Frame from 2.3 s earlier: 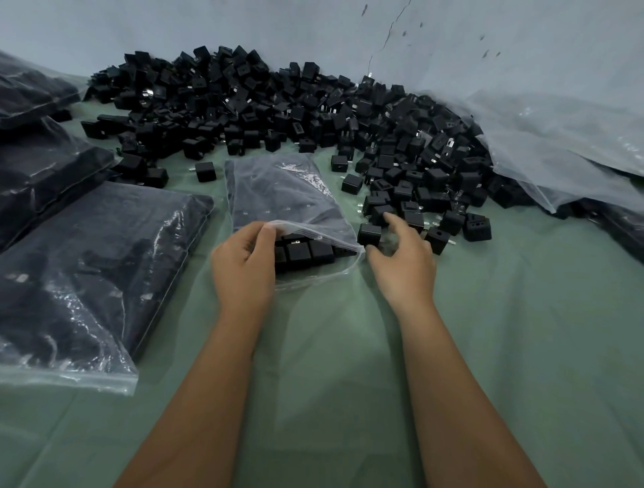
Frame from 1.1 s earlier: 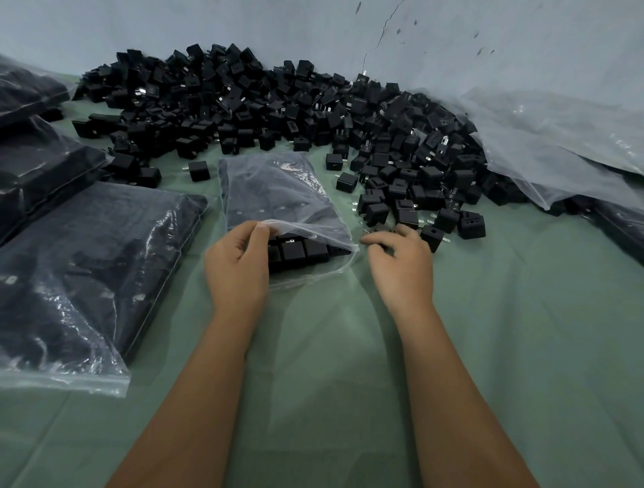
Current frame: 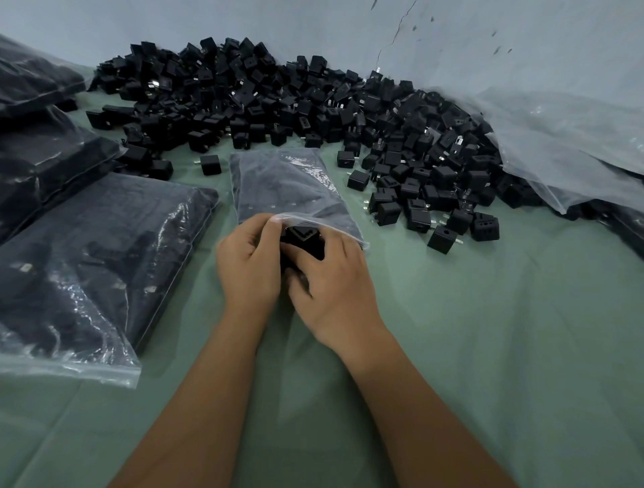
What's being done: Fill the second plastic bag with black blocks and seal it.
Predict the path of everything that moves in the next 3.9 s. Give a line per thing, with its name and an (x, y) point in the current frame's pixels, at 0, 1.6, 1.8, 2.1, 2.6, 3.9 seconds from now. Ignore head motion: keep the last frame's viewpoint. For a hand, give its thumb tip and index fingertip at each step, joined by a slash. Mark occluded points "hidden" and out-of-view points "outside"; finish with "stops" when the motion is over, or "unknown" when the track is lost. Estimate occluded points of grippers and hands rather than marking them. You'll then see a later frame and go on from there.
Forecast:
clear zip bag partly filled with black blocks: (294, 207) (282, 195) (282, 195) (282, 196) (289, 201) (297, 210)
black plug block: (442, 238) (442, 238) (442, 238) (442, 238) (442, 238) (388, 236)

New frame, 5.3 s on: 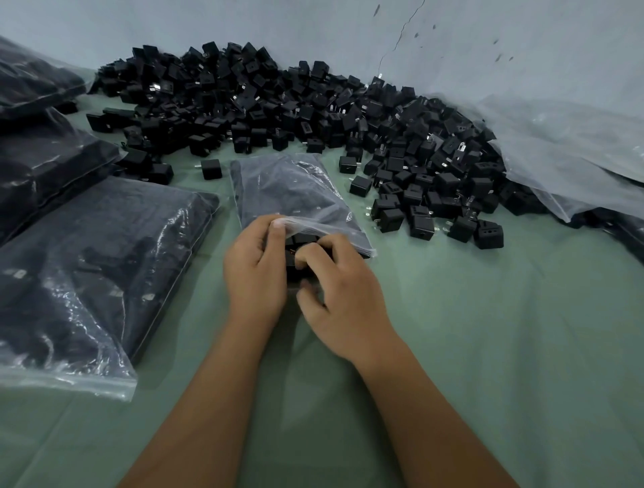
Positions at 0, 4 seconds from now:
left hand: (273, 222)/(293, 224) (284, 238)/(297, 229)
right hand: (306, 283)/(299, 262) (344, 226)/(334, 223)

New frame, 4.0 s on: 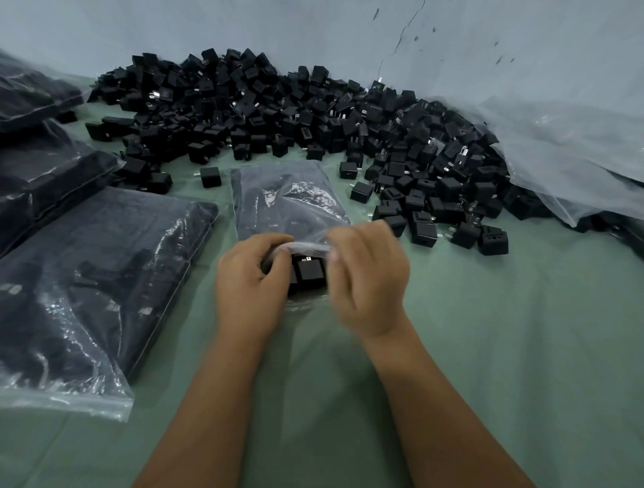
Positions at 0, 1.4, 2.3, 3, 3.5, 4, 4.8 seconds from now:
clear zip bag partly filled with black blocks: (292, 221) (294, 221) (291, 219) (286, 215) (279, 208) (284, 212) (292, 222)
black plug block: (395, 224) (399, 227) (300, 265) hidden hidden hidden hidden
black plug block: (424, 232) (424, 232) (424, 232) (424, 232) (424, 232) (424, 232) (385, 235)
left hand: (283, 249)/(296, 239) (279, 249)/(289, 231) (277, 236)/(283, 234) (273, 233)/(277, 210) (270, 232)/(279, 214) (264, 229)/(280, 225) (267, 235)/(279, 245)
right hand: (344, 237)/(334, 233) (389, 232)/(408, 218) (304, 270)/(291, 260) (278, 252)/(269, 245) unknown

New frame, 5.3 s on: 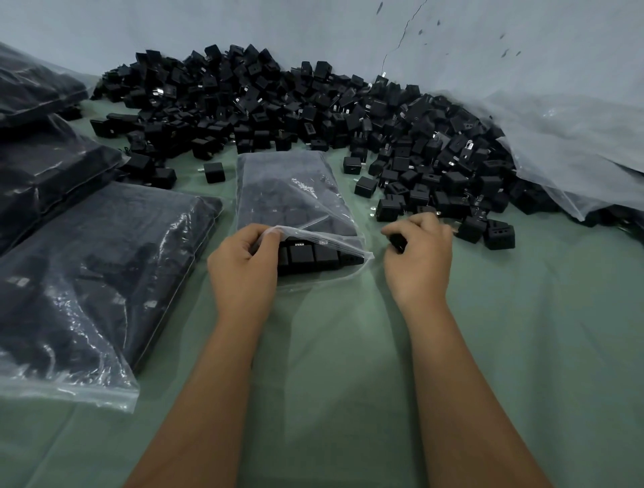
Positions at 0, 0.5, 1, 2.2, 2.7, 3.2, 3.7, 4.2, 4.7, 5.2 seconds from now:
clear zip bag partly filled with black blocks: (297, 215) (297, 216) (296, 216) (293, 208) (287, 205) (290, 205) (291, 209) (293, 208) (293, 213) (295, 220)
black plug block: (397, 239) (384, 237) (380, 235) hidden hidden hidden hidden hidden hidden hidden
bunch of black plug blocks: hidden hidden hidden (413, 191) (413, 191) (413, 191) (424, 181) (412, 223) (422, 229) (425, 233)
black plug block: hidden hidden hidden hidden hidden hidden (388, 211) (386, 256) (386, 257) (383, 251)
left hand: (274, 228)/(286, 240) (274, 228)/(285, 239) (273, 230)/(285, 239) (269, 222)/(277, 207) (274, 225)/(279, 201) (274, 223)/(280, 203) (274, 222)/(285, 218) (274, 223)/(284, 222) (275, 225)/(287, 227) (280, 226)/(289, 225)
right hand: (395, 245)/(384, 230) (399, 238)/(390, 218) (400, 243)/(385, 242) (294, 250)/(291, 229) unknown

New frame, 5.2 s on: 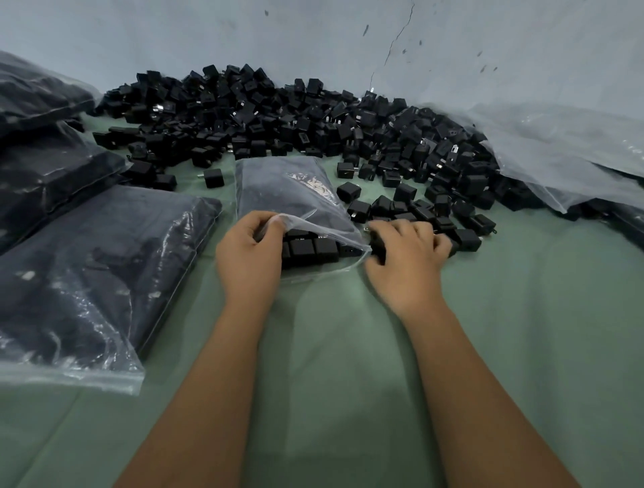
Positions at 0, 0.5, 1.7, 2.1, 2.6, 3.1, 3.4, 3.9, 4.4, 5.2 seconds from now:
clear zip bag partly filled with black blocks: (293, 212) (288, 205) (289, 209) (286, 205) (281, 202) (285, 211) (293, 217) (294, 216) (294, 215) (291, 208)
black plug block: (378, 246) (308, 238) (297, 240) hidden hidden hidden hidden hidden hidden hidden
black plug block: hidden (380, 226) (380, 226) (380, 226) (380, 226) (380, 226) (381, 230) (382, 235) (383, 239) (313, 260)
right hand: (373, 249)/(368, 218) (294, 242)/(310, 230) (293, 261)/(295, 238) (285, 238)/(281, 240) unknown

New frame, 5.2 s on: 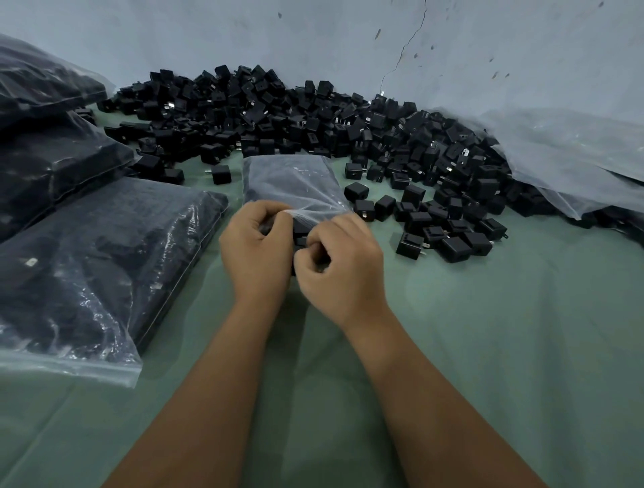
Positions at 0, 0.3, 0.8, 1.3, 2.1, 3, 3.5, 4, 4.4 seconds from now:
black plug block: (319, 256) (300, 241) (300, 236) hidden hidden hidden hidden hidden hidden
black plug block: (410, 246) (410, 246) (410, 246) (410, 246) (410, 246) (410, 246) (410, 246) (395, 246) (384, 247)
right hand: (320, 241)/(317, 253) (326, 239)/(317, 246) (297, 252)/(300, 249) (290, 243)/(286, 236) (289, 246)/(284, 243) unknown

